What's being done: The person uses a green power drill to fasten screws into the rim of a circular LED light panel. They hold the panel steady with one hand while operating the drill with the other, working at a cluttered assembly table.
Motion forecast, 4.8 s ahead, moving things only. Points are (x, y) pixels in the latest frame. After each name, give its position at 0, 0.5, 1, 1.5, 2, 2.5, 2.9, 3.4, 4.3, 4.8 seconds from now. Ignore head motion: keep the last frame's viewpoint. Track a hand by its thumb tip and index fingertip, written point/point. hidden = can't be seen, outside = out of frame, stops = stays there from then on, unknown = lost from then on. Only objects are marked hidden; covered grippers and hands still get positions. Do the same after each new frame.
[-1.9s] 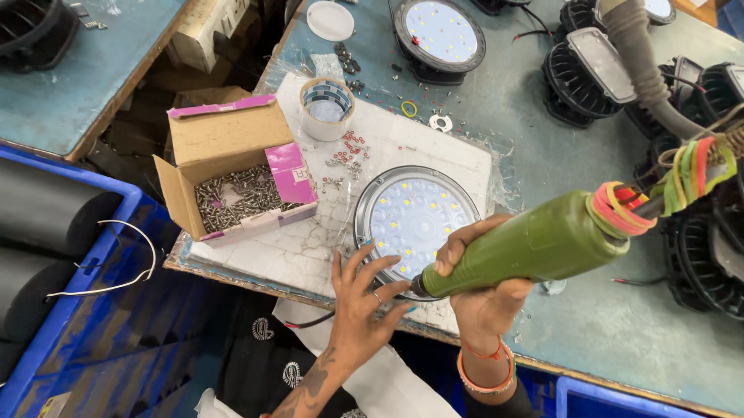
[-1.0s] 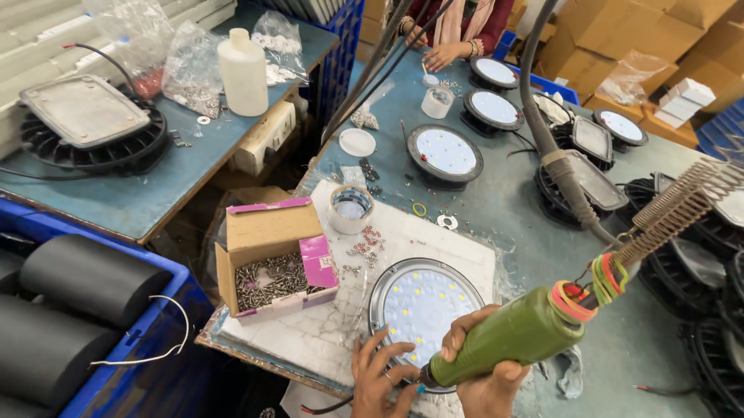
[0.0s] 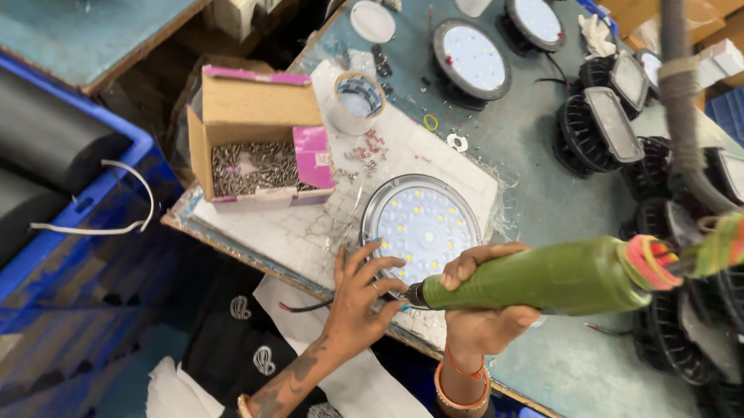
green power drill: (535, 280) (546, 289) (546, 284) (555, 292) (550, 273) (550, 286) (546, 275) (604, 294) (582, 284) (593, 286)
left hand: (403, 306)/(402, 292) (400, 303)/(399, 294) (386, 304)/(396, 281) (391, 283)/(417, 264) (400, 312)/(407, 292) (400, 308)/(405, 295) (401, 305)/(406, 295) (388, 286)/(395, 276) (391, 300)/(411, 283) (383, 296)/(409, 284)
right hand: (536, 317)/(501, 253) (552, 330)/(513, 259) (565, 327)/(506, 265) (580, 339)/(508, 272) (576, 315)/(509, 259) (569, 332)/(505, 266) (572, 321)/(506, 261) (653, 347)/(562, 278) (642, 338)/(536, 267) (638, 337)/(540, 262)

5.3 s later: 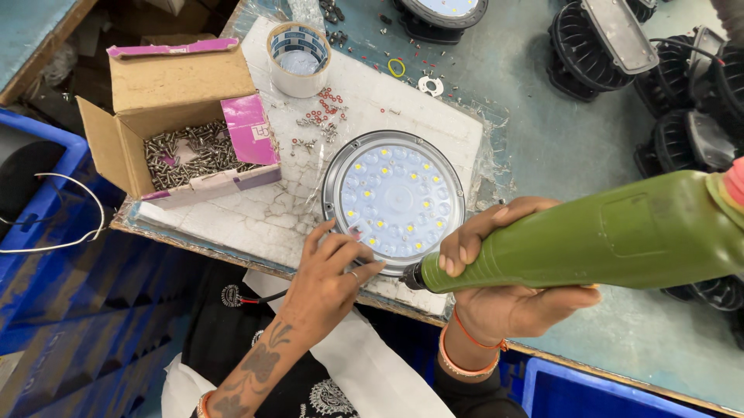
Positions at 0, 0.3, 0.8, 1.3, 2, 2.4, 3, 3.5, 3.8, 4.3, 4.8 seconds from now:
green power drill: (572, 243) (570, 242) (570, 241) (575, 246) (570, 241) (553, 230) (531, 224) (526, 224) (523, 229) (515, 239) (514, 250)
left hand: (355, 280)/(380, 265) (353, 271)/(376, 257) (370, 281)/(375, 266) (362, 274)/(380, 263) (361, 280)/(378, 267) (371, 278)/(376, 259) stops
right hand: (610, 305)/(511, 221) (607, 302)/(505, 220) (597, 299)/(503, 220) (607, 308)/(509, 222) (603, 303)/(505, 219) (583, 289)/(492, 213) (566, 280)/(477, 210) (557, 280)/(478, 207) (563, 285)/(471, 217) (547, 286)/(465, 222) (537, 294)/(466, 223)

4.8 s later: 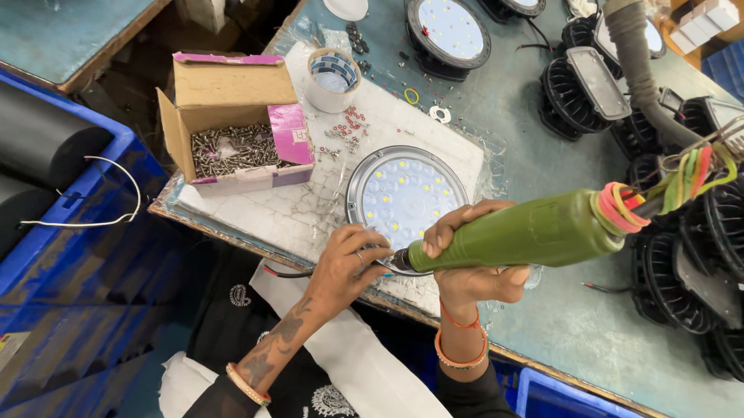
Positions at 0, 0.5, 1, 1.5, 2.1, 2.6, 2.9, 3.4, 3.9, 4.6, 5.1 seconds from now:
green power drill: (514, 235) (521, 243) (524, 225) (529, 245) (536, 235) (619, 249) (635, 253) (606, 248) (587, 251) (576, 244) (569, 221)
left hand: (384, 274)/(388, 254) (367, 267)/(419, 224) (377, 266)/(411, 217) (381, 263)/(412, 214) (381, 264)/(412, 214) (407, 260)/(415, 222) (393, 202)/(395, 170) (357, 179)/(356, 155) (292, 146)/(297, 128) (251, 135)/(256, 127) (367, 248)/(371, 237)
right hand: (533, 266)/(474, 216) (543, 274)/(481, 221) (555, 269)/(484, 221) (539, 288)/(493, 229) (555, 281)/(490, 231) (671, 306)/(586, 243) (660, 296)/(592, 248) (621, 288)/(561, 235) (605, 284)/(555, 232) (601, 274)/(546, 221) (600, 270)/(513, 222)

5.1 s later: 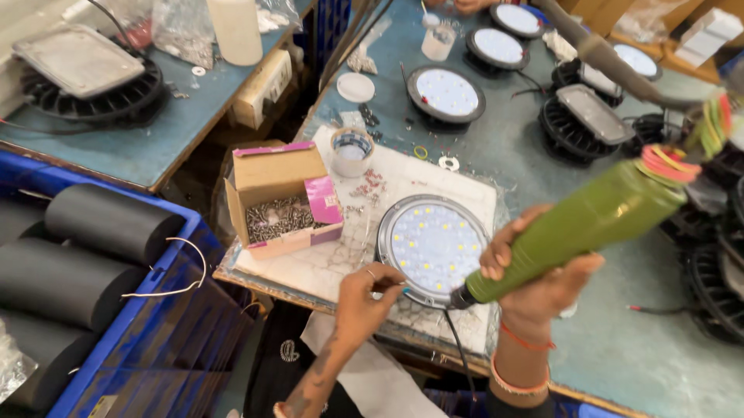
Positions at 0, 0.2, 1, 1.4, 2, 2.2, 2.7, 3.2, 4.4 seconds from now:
green power drill: (567, 229) (539, 221) (532, 227) (525, 228) (518, 235) (518, 238) (516, 244) (521, 249) (525, 252)
small metal screw: (406, 282) (424, 297) (430, 297) (431, 299) (428, 296) (428, 296) hidden hidden hidden
left hand: (400, 287)/(402, 276) (413, 303)/(418, 281) (425, 306)/(431, 279) (427, 306)/(435, 265) (424, 310)/(416, 263) (423, 310)/(413, 263) (429, 310)/(432, 267) (413, 287)/(437, 260) (415, 279)/(434, 259)
right hand: (605, 268)/(521, 240) (580, 256)/(494, 222) (558, 251)/(490, 231) (545, 254)/(485, 232) (530, 263)/(480, 233) (528, 268)/(481, 235) (521, 270)/(480, 239) (527, 270)/(488, 242) (540, 279)/(491, 242)

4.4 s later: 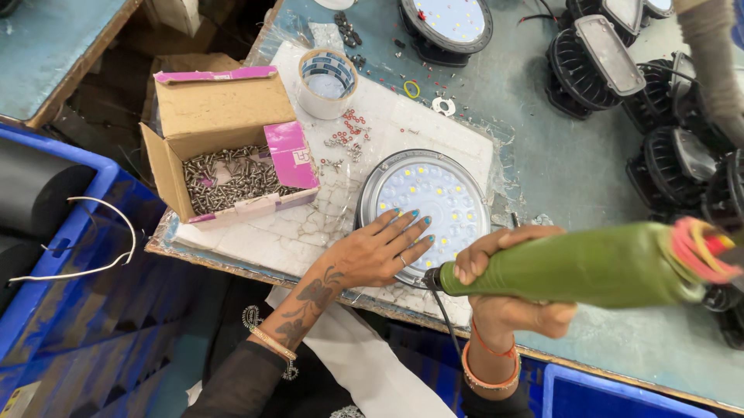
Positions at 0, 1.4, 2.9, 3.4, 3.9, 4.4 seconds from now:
green power drill: (564, 267) (573, 283) (574, 271) (572, 275) (570, 274) (578, 282)
left hand: (401, 257)/(427, 237) (405, 298)/(426, 262) (414, 292)/(417, 285) stops
right hand: (591, 313)/(512, 240) (595, 341)/(525, 252) (608, 331)/(522, 252) (604, 338)/(522, 255) (602, 332)/(522, 253) (602, 341)/(529, 253)

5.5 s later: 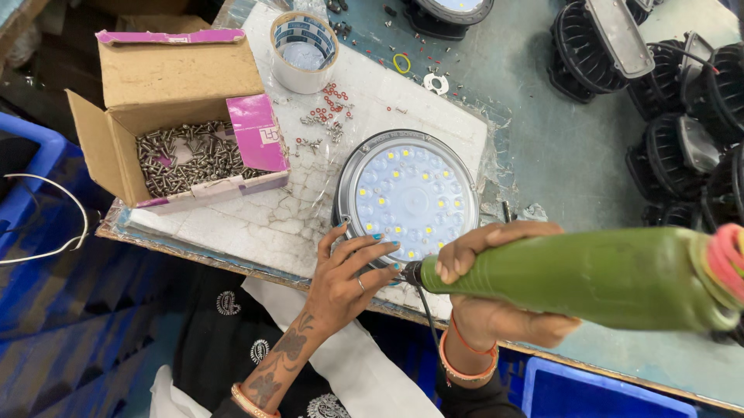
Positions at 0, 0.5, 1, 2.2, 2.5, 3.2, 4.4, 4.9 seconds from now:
green power drill: (564, 276) (552, 270) (552, 269) (564, 306) (565, 249) (576, 237) (556, 249) (554, 247)
left hand: (390, 280)/(392, 274) (390, 284)/(392, 276) (390, 284)/(392, 275) (375, 261)/(413, 224) (380, 267)/(410, 219) (403, 248)/(414, 214) (393, 276)/(413, 222) (393, 277)/(412, 224)
right hand: (581, 336)/(500, 238) (582, 339)/(490, 242) (569, 303)/(497, 244) (609, 381)/(508, 271) (607, 318)/(512, 240) (607, 293)/(527, 231) (588, 300)/(512, 223) (585, 292)/(511, 224)

